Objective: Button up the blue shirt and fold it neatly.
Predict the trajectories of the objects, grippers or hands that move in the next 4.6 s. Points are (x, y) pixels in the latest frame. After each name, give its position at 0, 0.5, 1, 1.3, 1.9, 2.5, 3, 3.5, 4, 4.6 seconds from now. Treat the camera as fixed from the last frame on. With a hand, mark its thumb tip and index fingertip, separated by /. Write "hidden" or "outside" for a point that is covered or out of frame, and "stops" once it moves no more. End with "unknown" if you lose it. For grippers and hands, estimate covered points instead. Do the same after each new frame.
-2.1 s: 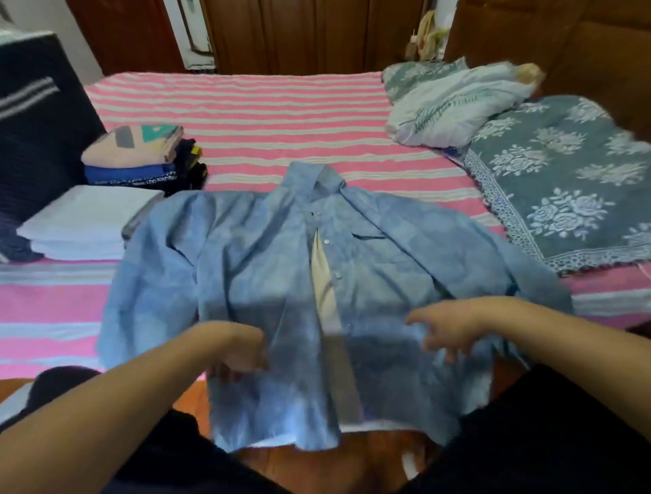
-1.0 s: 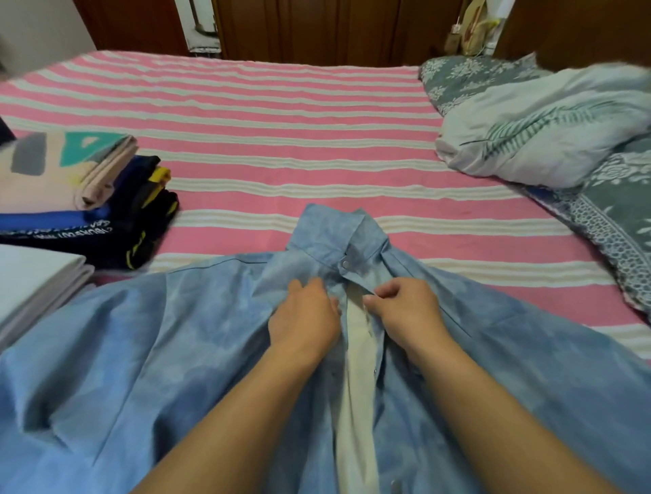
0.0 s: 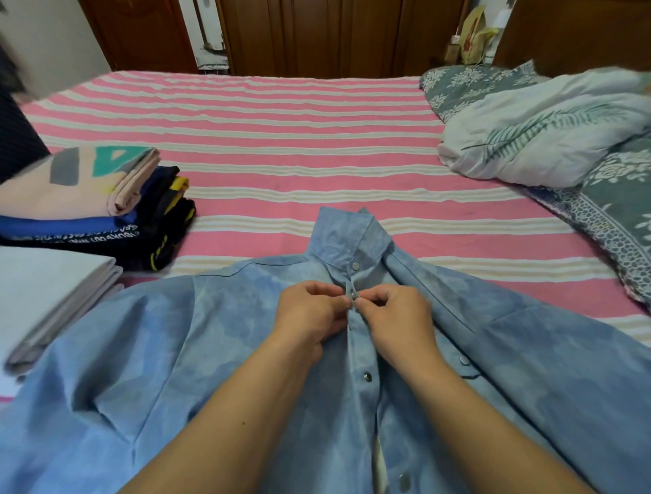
light blue button-up shirt: (356, 397) (356, 393) (352, 396) (359, 409) (359, 434) (354, 435) (350, 434) (357, 428) (357, 437) (355, 435)
left hand: (351, 304)/(344, 294) (346, 303)/(338, 294) (344, 300)/(338, 291) (354, 311)/(334, 326) (360, 378)/(363, 374) (358, 382)/(365, 377) (335, 349)/(334, 366) (353, 452)/(338, 476) (342, 474)/(340, 460) outside
right hand: (356, 295)/(352, 297) (359, 298)/(353, 299) (357, 312)/(357, 303) (404, 353)/(406, 335) (363, 363)/(367, 360) (369, 367)/(379, 412) (359, 391)/(366, 378) (369, 469)/(395, 448) (405, 485)/(398, 484) outside/(380, 490)

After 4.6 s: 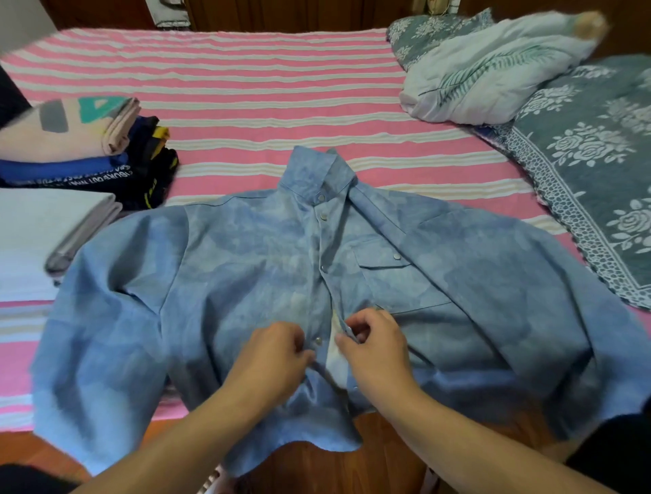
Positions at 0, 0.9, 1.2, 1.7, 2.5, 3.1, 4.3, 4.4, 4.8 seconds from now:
light blue button-up shirt: (325, 306) (328, 307) (328, 307) (327, 308) (321, 292) (338, 225) (332, 250) (332, 250) (337, 241)
left hand: (304, 354)/(297, 363) (330, 337)/(335, 352) (328, 335)/(327, 352) (329, 335)/(330, 350) (212, 209)/(205, 204) (331, 199)/(316, 182) (280, 319)/(284, 319) (304, 280)/(303, 287) (322, 254)/(306, 250)
right hand: (341, 336)/(342, 329) (336, 337)/(335, 329) (340, 337)/(336, 335) (337, 336)/(331, 331) (401, 206)/(414, 200) (365, 174)/(371, 167) (514, 395)/(486, 375) (408, 319)/(404, 318) (377, 261)/(370, 251)

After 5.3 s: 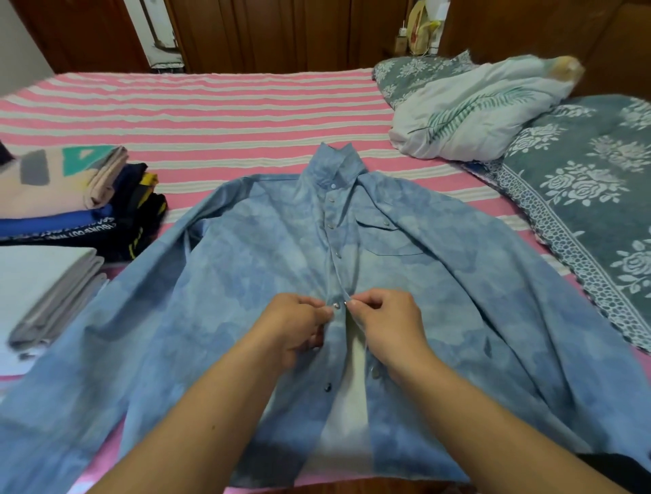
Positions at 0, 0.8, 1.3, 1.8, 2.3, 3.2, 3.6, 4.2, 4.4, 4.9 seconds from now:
light blue button-up shirt: (338, 295) (336, 294) (335, 319) (342, 327) (338, 323) (332, 252) (326, 229) (346, 361) stops
left hand: (334, 315)/(332, 311) (331, 325)/(338, 329) (330, 398)/(314, 407) (346, 406)/(353, 405) (344, 409)/(343, 400) (325, 160)/(332, 128) (308, 149)/(296, 163) (314, 349)/(319, 339) (308, 313)/(325, 321) (297, 288)/(307, 274)
right hand: (349, 299)/(347, 305) (342, 329)/(334, 319) (404, 401)/(398, 396) (357, 410)/(343, 396) (351, 398)/(343, 406) (358, 153)/(348, 133) (369, 142)/(378, 154) (426, 321)/(419, 309) (427, 297)/(420, 298) (409, 301)/(406, 290)

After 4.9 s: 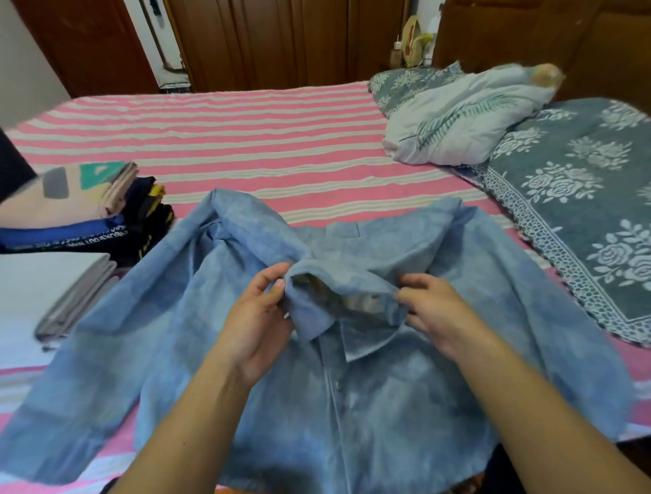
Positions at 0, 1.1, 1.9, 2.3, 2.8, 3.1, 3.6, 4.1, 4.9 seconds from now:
light blue button-up shirt: (331, 346) (341, 346) (323, 359) (323, 357) (360, 325) (10, 104) hidden outside (419, 169)
left hand: (287, 282)/(296, 270) (336, 204)/(341, 209) (306, 240)/(306, 250) (283, 322)/(288, 306) (275, 32)/outside unknown
right hand: (393, 294)/(390, 284) (351, 283)/(356, 267) (372, 216)/(376, 222) (338, 303)/(349, 280) outside outside unknown

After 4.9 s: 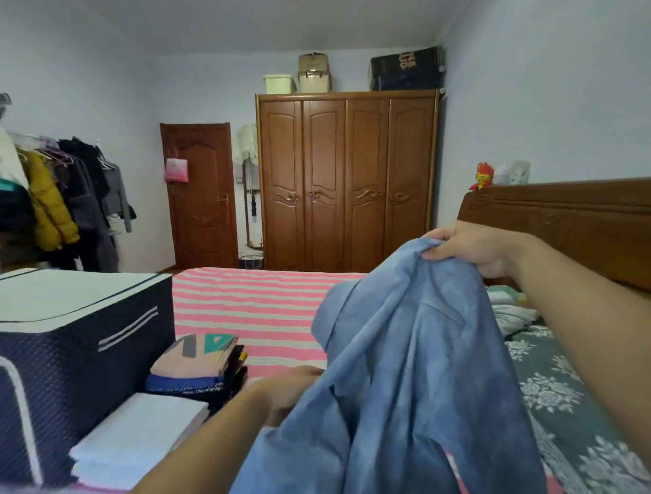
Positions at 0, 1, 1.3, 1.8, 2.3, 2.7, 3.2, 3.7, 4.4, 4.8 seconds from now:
light blue button-up shirt: (407, 397) outside outside outside (383, 469) (346, 377) (364, 287) (355, 365) (363, 460) (363, 460)
left hand: (334, 386)/(336, 396) outside (322, 442)/(330, 425) (324, 471)/(330, 464) (308, 342)/(297, 352) (247, 208)/(227, 224) (172, 9)/(154, 15) (282, 242)/(274, 247) (332, 404)/(322, 391) (254, 487)/(241, 478)
right hand: (422, 261)/(409, 259) outside (485, 467)/(466, 458) (465, 480)/(463, 479) (485, 346)/(485, 348) (514, 225)/(511, 227) outside/(636, 11) (440, 234)/(447, 240) (400, 386)/(403, 370) (490, 485)/(505, 480)

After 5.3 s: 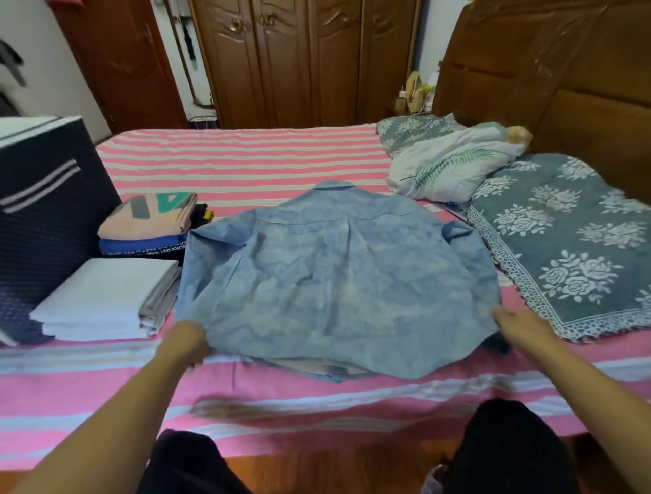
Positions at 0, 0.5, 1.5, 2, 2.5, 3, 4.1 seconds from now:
light blue button-up shirt: (341, 280) (322, 299) (337, 253) (374, 240) (390, 234) (399, 228) (392, 215)
left hand: (194, 344)/(200, 352) (317, 357)/(318, 347) (435, 254)/(429, 245) (611, 221)/(613, 214) (624, 207)/(629, 210) (622, 211)/(606, 202) (522, 203)/(516, 201)
right hand: (500, 311)/(500, 329) (584, 234)/(589, 238) (650, 194)/(650, 194) (645, 202)/(642, 201) (627, 195)/(628, 191) (631, 210)/(631, 201) (633, 185)/(641, 195)

